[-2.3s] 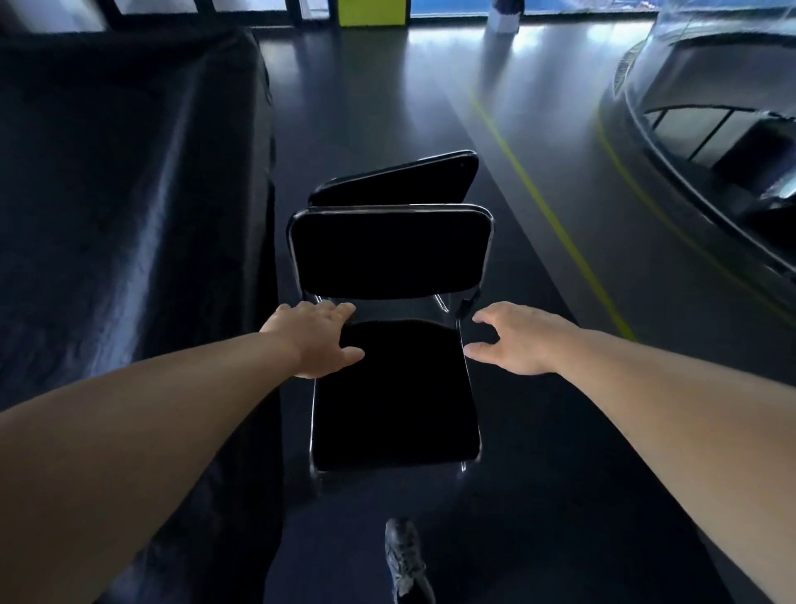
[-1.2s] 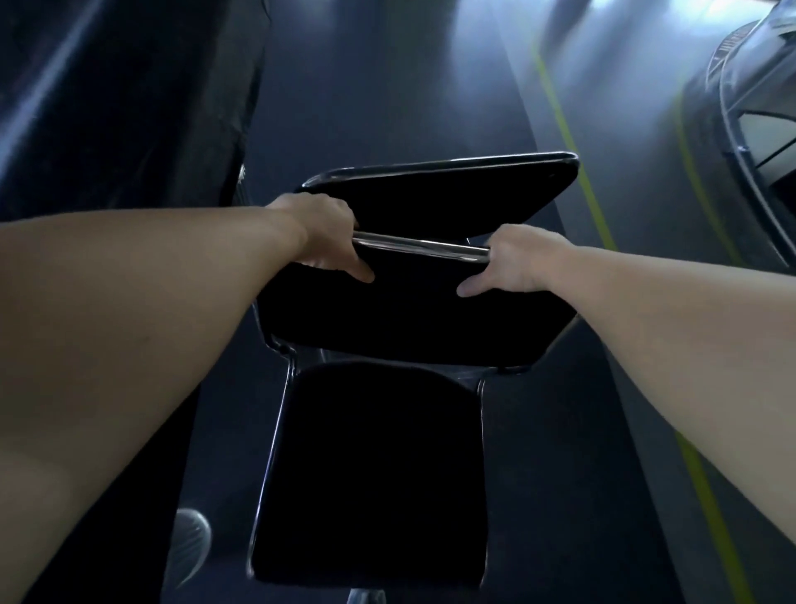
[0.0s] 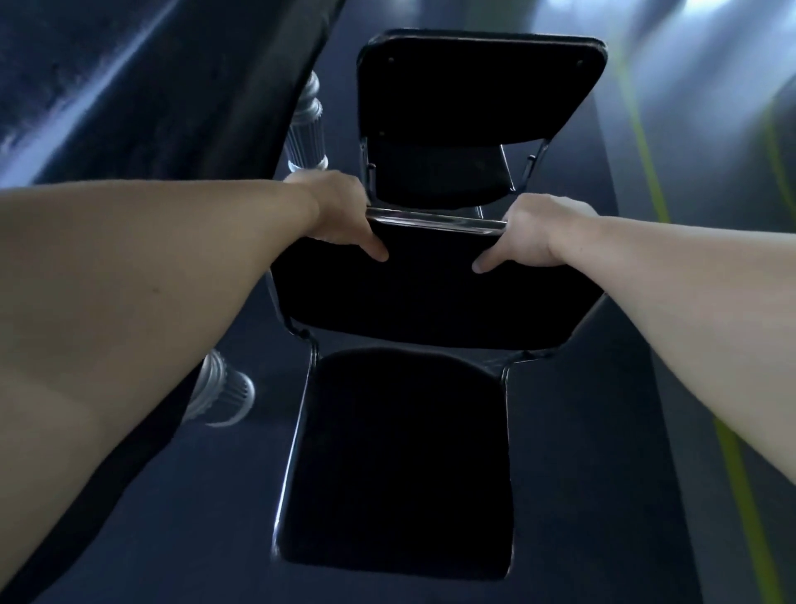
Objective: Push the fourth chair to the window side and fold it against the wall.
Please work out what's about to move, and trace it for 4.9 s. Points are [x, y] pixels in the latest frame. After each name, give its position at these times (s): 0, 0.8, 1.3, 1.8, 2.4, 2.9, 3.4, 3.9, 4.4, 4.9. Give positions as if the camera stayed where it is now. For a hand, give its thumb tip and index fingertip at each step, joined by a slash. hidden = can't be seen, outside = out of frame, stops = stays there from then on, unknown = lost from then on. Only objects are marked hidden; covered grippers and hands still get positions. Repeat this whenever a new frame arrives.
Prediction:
black chair with chrome frame: [410, 367] outside outside outside outside outside outside outside outside outside
left hand: [393, 258]/[353, 237] [337, 598]/[282, 555] outside outside outside outside outside outside outside outside
right hand: [465, 270]/[510, 253] outside/[507, 545] outside outside outside outside outside outside outside outside

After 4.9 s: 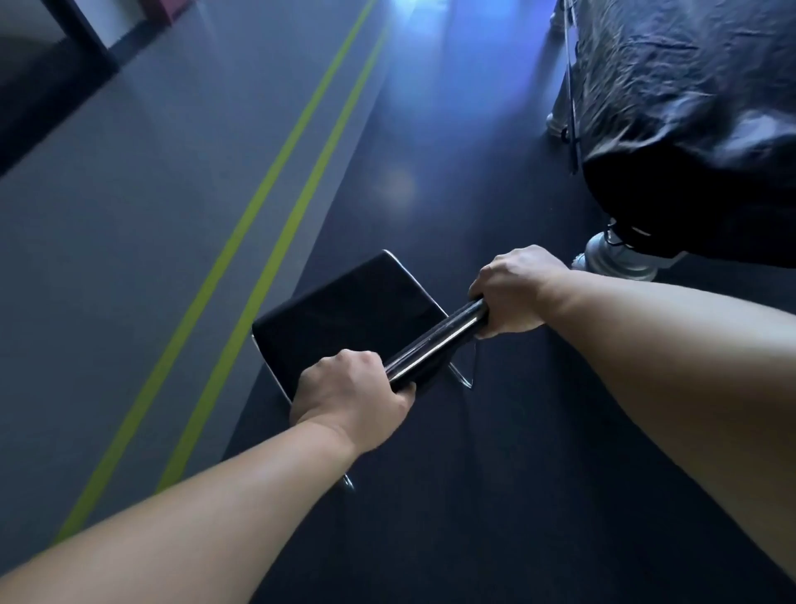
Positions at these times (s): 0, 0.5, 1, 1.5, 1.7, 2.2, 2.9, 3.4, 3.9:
black chair with chrome frame: [379, 342] [351, 317] [320, 250] [320, 203] [333, 184] [365, 124] [393, 75] [399, 24] outside
left hand: [415, 374]/[375, 382] [357, 321]/[321, 320] [315, 237]/[287, 224] [309, 175]/[282, 154] [307, 149]/[301, 134] [345, 98]/[327, 80] [373, 51]/[357, 35] [390, 3]/outside outside
right hand: [471, 332]/[488, 313] [436, 302]/[459, 285] [384, 245]/[410, 237] [370, 186]/[400, 181] [375, 162]/[404, 157] [402, 106]/[429, 102] [424, 56]/[449, 54] [432, 10]/[455, 7] outside

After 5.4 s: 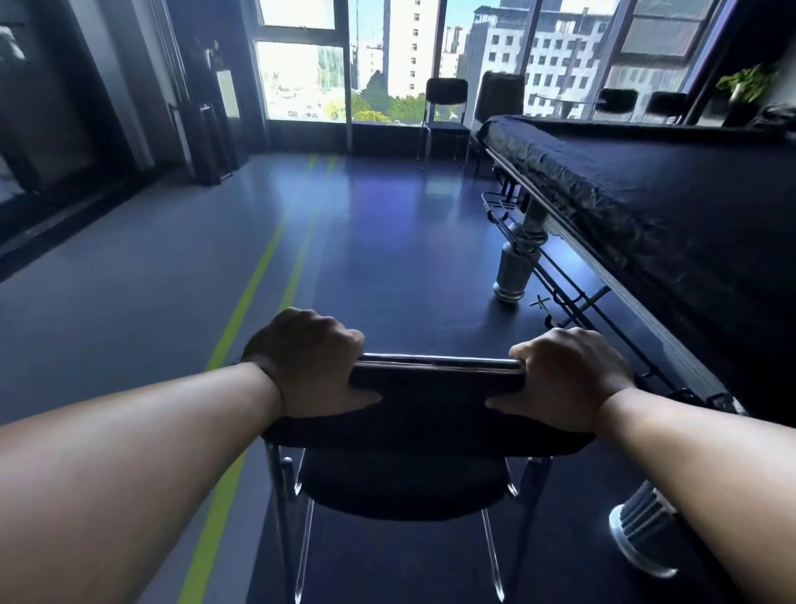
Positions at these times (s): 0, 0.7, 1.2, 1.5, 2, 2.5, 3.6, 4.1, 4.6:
black chair with chrome frame: [410, 451] [415, 308] [422, 244] [416, 221] [403, 190] [402, 175] [404, 142] [398, 129] [397, 125]
left hand: [386, 392]/[343, 356] [400, 275]/[373, 253] [407, 220]/[383, 205] [400, 197]/[380, 184] [393, 171]/[378, 160] [394, 158]/[380, 148] [396, 130]/[386, 122] [392, 117]/[382, 111] [391, 113]/[382, 107]
right hand: [482, 399]/[524, 378] [460, 278]/[491, 266] [454, 222]/[477, 211] [443, 201]/[460, 194] [428, 175]/[444, 169] [424, 161]/[439, 156] [420, 132]/[432, 127] [412, 120]/[422, 116] [410, 116]/[420, 113]

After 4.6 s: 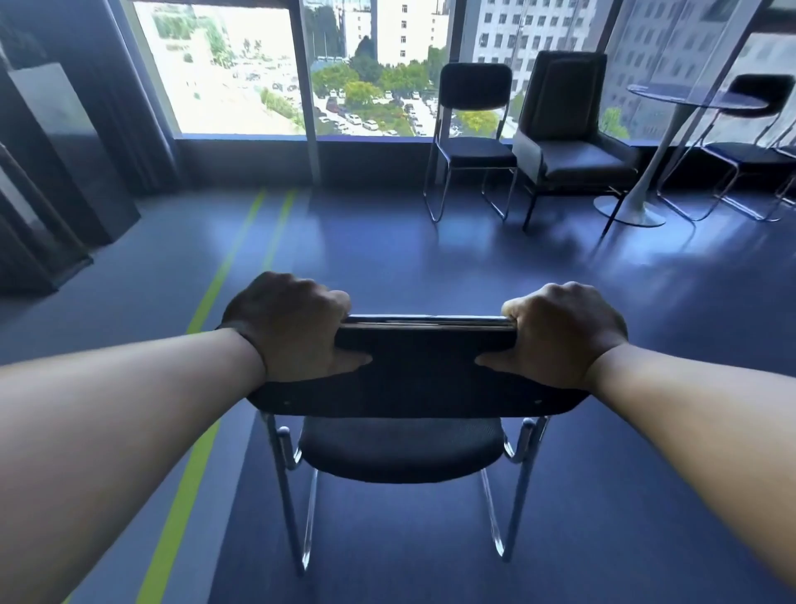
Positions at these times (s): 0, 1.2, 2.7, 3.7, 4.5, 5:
black chair with chrome frame: [405, 421] [422, 220] [394, 137] [386, 109] [379, 95] [383, 89]
left hand: [375, 348]/[329, 319] [405, 179]/[364, 192] [380, 107]/[357, 111] [374, 83]/[357, 91] [371, 77]/[358, 79] [370, 74]/[358, 76]
right hand: [471, 355]/[519, 335] [452, 181]/[481, 194] [413, 123]/[432, 122] [402, 97]/[417, 101] [395, 87]/[408, 88] [392, 82]/[403, 85]

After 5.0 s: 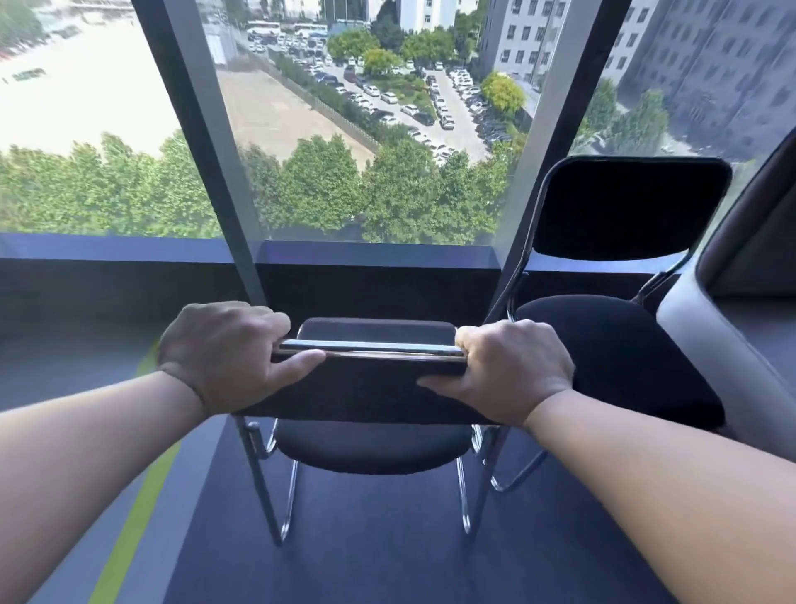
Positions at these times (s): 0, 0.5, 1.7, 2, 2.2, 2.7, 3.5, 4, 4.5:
black chair with chrome frame: [376, 423] [373, 390] [371, 378] [371, 368] [373, 365] [362, 368] [361, 378] [365, 391] [380, 357]
left hand: [317, 345]/[262, 353] [323, 293]/[275, 303] [392, 283]/[363, 336] [418, 264]/[386, 317] [415, 267]/[395, 304] [441, 261]/[430, 285] [416, 209]/[410, 171] [426, 223]/[449, 205] [412, 187]/[408, 173]
right hand: [418, 375]/[463, 356] [412, 321]/[453, 312] [477, 285]/[477, 281] [482, 254]/[462, 235] [492, 248]/[508, 207] [455, 201]/[460, 207] [447, 217]/[441, 199] [426, 274]/[424, 255] [441, 220]/[447, 223]

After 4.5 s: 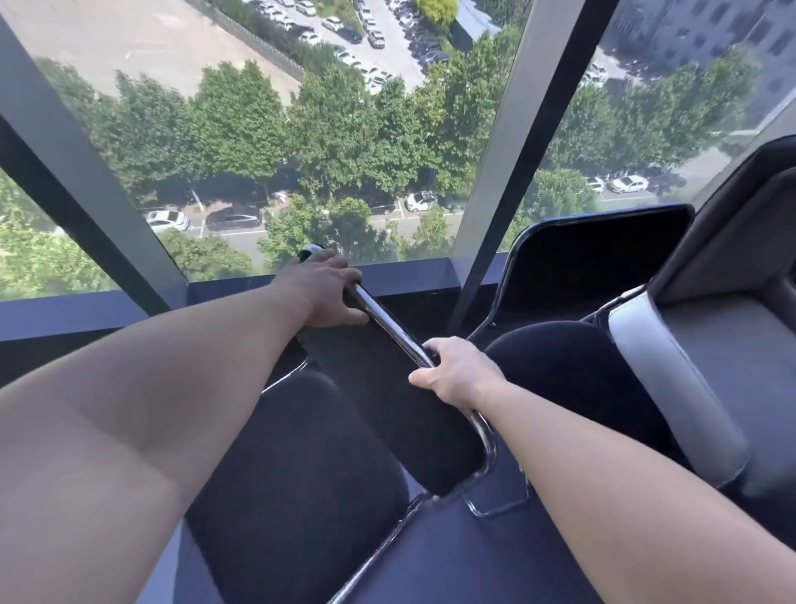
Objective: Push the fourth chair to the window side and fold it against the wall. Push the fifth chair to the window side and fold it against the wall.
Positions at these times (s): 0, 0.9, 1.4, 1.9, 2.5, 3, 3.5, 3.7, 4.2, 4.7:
black chair with chrome frame: [348, 430] [353, 397] [354, 368] [354, 361] [355, 359] [361, 360] [361, 360] [361, 360] hidden hidden
left hand: [369, 317]/[360, 280] [322, 299]/[316, 257] [317, 273]/[296, 229] [332, 264]/[299, 227] [331, 260]/[300, 223] [348, 254]/[332, 197] [452, 313]/[468, 209] [656, 538]/[679, 384] unknown
right hand: [411, 373]/[416, 363] [419, 322]/[435, 299] [411, 266]/[417, 242] [415, 251]/[420, 226] [419, 240]/[420, 221] [438, 243]/[425, 199] [582, 341]/[579, 256] outside unknown

